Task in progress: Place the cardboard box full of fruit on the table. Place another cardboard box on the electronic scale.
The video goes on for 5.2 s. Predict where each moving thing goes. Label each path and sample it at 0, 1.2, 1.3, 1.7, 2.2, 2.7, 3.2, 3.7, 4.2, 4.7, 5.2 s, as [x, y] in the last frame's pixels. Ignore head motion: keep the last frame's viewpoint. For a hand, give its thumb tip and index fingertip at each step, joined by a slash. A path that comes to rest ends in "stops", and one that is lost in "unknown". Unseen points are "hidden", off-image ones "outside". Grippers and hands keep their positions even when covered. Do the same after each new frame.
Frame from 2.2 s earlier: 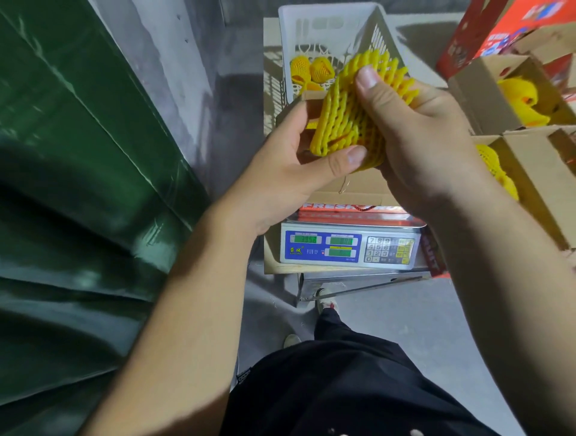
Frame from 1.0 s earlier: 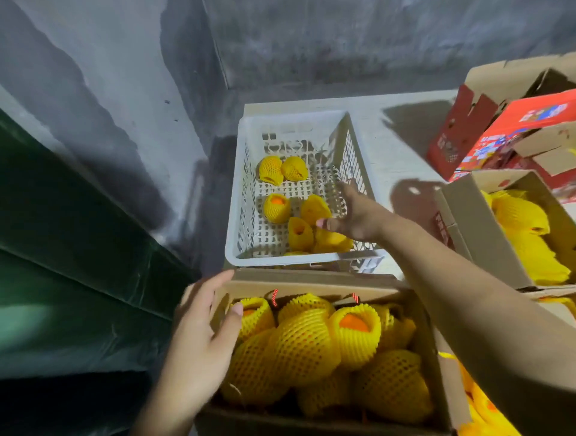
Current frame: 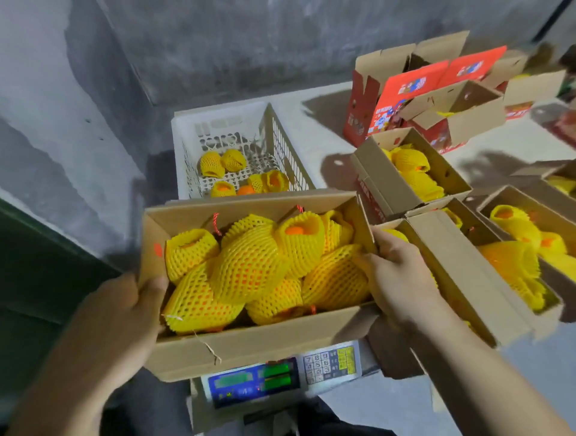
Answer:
cardboard fruit box: [261, 279] outside [569, 101] [528, 88] [502, 150] [465, 161] stops
left hand: [161, 264]/[162, 303] outside outside/[568, 24] [545, 14]/[537, 15] [511, 86]/[507, 87] [478, 153]/[473, 141] [564, 158]/[564, 146] outside outside outside outside
right hand: [361, 257]/[340, 237] outside outside outside [531, 184]/[531, 175] [537, 161]/[534, 158] [574, 154]/[565, 145] outside outside outside outside

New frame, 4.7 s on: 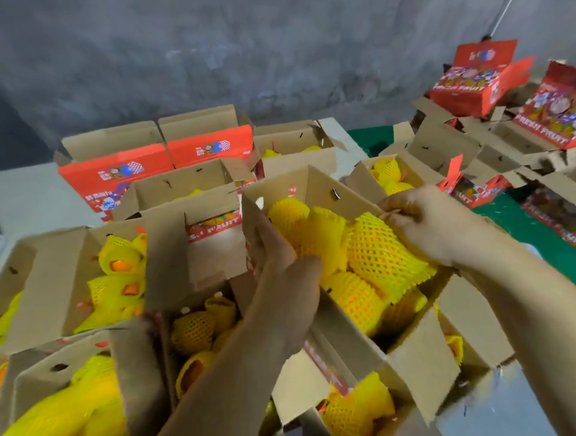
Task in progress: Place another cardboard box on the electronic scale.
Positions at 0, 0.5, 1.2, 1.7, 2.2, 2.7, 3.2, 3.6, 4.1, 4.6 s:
cardboard fruit box: [347, 279] [352, 176] [346, 198] [334, 202] [334, 202] [334, 202] [334, 202] [334, 202] [334, 202] hidden
cardboard fruit box: [184, 198] [184, 198] [184, 198] [194, 197] [254, 210] [265, 238] [269, 208] [226, 222] outside hidden
left hand: [316, 264]/[264, 199] [330, 179]/[315, 145] [254, 228]/[257, 215] [205, 263]/[209, 247] [197, 231]/[195, 224] [220, 239]/[214, 222] [208, 221]/[198, 194] [119, 242]/[103, 199] outside unknown
right hand: [383, 214]/[380, 222] [383, 165]/[380, 167] [298, 201]/[304, 206] [224, 206]/[219, 193] [285, 217]/[290, 218] [306, 214]/[302, 194] [329, 184]/[318, 171] [314, 171]/[297, 141] [78, 387]/[43, 361] unknown

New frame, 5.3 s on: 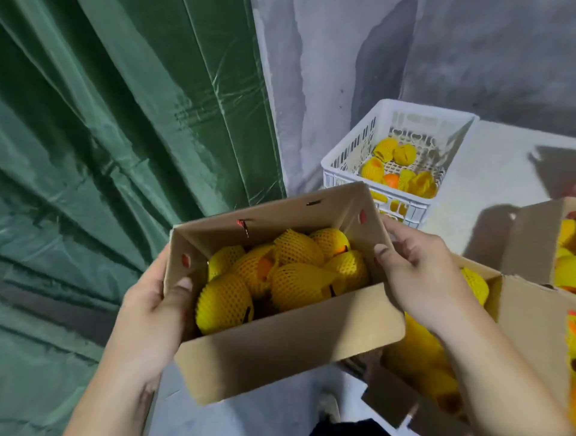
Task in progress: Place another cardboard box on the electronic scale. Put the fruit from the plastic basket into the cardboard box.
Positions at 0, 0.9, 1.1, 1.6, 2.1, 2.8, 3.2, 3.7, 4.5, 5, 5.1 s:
cardboard fruit box: [281, 288] [336, 213] [336, 213] [326, 199] stops
left hand: [182, 280]/[189, 236] [302, 171]/[318, 162] [304, 163]/[317, 163] [287, 171]/[294, 166] [268, 187]/[279, 183] [271, 178]/[282, 175] [279, 171]/[291, 168] [287, 170]/[299, 167] [289, 172]/[300, 168] [334, 141]/[345, 140] [356, 133]/[365, 134]
right hand: [378, 244]/[357, 210] [400, 232]/[408, 215] [397, 217]/[406, 212] [327, 204]/[334, 191] [289, 197]/[289, 186] [289, 186]/[291, 176] [295, 181]/[295, 170] [302, 180]/[304, 170] [303, 180]/[307, 169] [344, 143]/[345, 134] [367, 140]/[369, 129]

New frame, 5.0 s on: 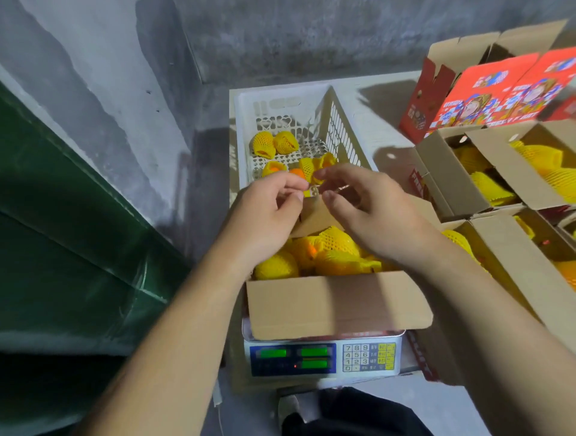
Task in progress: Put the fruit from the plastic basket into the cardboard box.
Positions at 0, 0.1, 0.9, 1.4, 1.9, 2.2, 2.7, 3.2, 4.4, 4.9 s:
fruit in yellow foam net: hidden hidden [328, 199] [328, 199] [328, 199] hidden hidden hidden [323, 209] [317, 195]
fruit in yellow foam net: hidden hidden [303, 207] [300, 180] [301, 235] [327, 223] stops
fruit in yellow foam net: [326, 163] [326, 164] [328, 172] [328, 175] [340, 162] [358, 145] hidden hidden [368, 237] [368, 237]
fruit in yellow foam net: hidden hidden [303, 207] [303, 207] [303, 207] hidden hidden hidden [294, 226] [290, 209]
left hand: [298, 192]/[311, 185] [305, 164]/[316, 161] [307, 205]/[303, 190] [309, 183]/[301, 166] [329, 238]/[306, 193] [293, 228]/[283, 197] [274, 262]/[279, 245] [258, 298]/[255, 301] [284, 210]/[287, 208] [305, 202]/[287, 203]
right hand: [327, 193]/[314, 178] [333, 170]/[321, 154] [320, 185]/[312, 167] [320, 179]/[316, 168] [313, 161]/[330, 118] [332, 136]/[342, 118] [295, 271]/[302, 216] [255, 324]/[255, 269] [321, 207]/[319, 199] [319, 201]/[312, 185]

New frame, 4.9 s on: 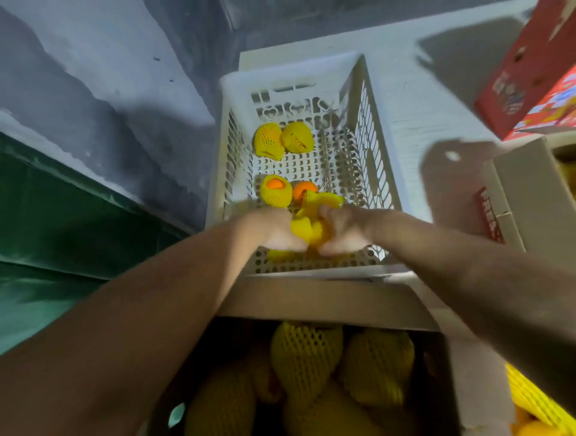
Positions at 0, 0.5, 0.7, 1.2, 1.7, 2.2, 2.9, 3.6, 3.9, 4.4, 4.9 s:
fruit in yellow foam net: [324, 232] [256, 385] outside outside outside hidden [250, 427] stops
fruit in yellow foam net: [292, 238] [229, 296] [246, 368] [219, 351] stops
fruit in yellow foam net: [275, 191] [275, 191] [275, 191] [275, 191] [275, 191] [275, 191] [275, 191] [275, 191] [277, 191] [280, 191] [285, 199]
fruit in yellow foam net: [297, 138] [297, 138] [297, 138] [297, 138] [297, 138] [297, 138] [297, 138] [297, 138] [297, 138] [297, 138] [310, 143]
left hand: [302, 249]/[281, 242] [180, 387]/[204, 365] outside/[196, 406] outside outside outside outside outside [230, 275]/[244, 269] [271, 196]/[281, 170] [297, 209]/[277, 184]
right hand: [323, 248]/[318, 216] outside/[239, 362] outside unknown

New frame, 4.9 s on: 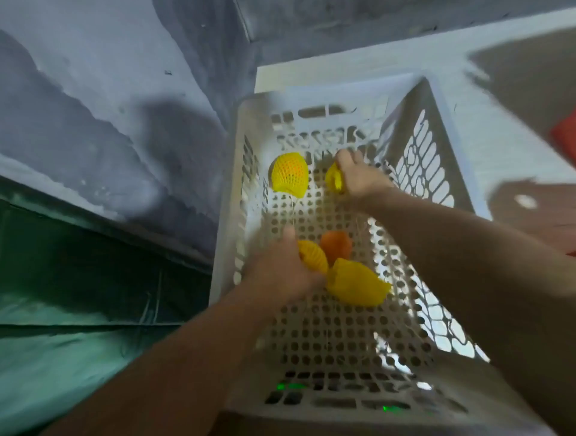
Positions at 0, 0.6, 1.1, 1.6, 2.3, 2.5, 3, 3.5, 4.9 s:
fruit in yellow foam net: [309, 258] outside outside stops
fruit in yellow foam net: [338, 178] outside hidden hidden hidden hidden hidden [397, 298] outside
empty yellow foam net: [356, 283] [356, 283] [356, 283] [356, 283] [356, 283] [356, 283] [356, 283] [356, 283] outside
right hand: [347, 198]/[337, 166] outside/[401, 399] unknown

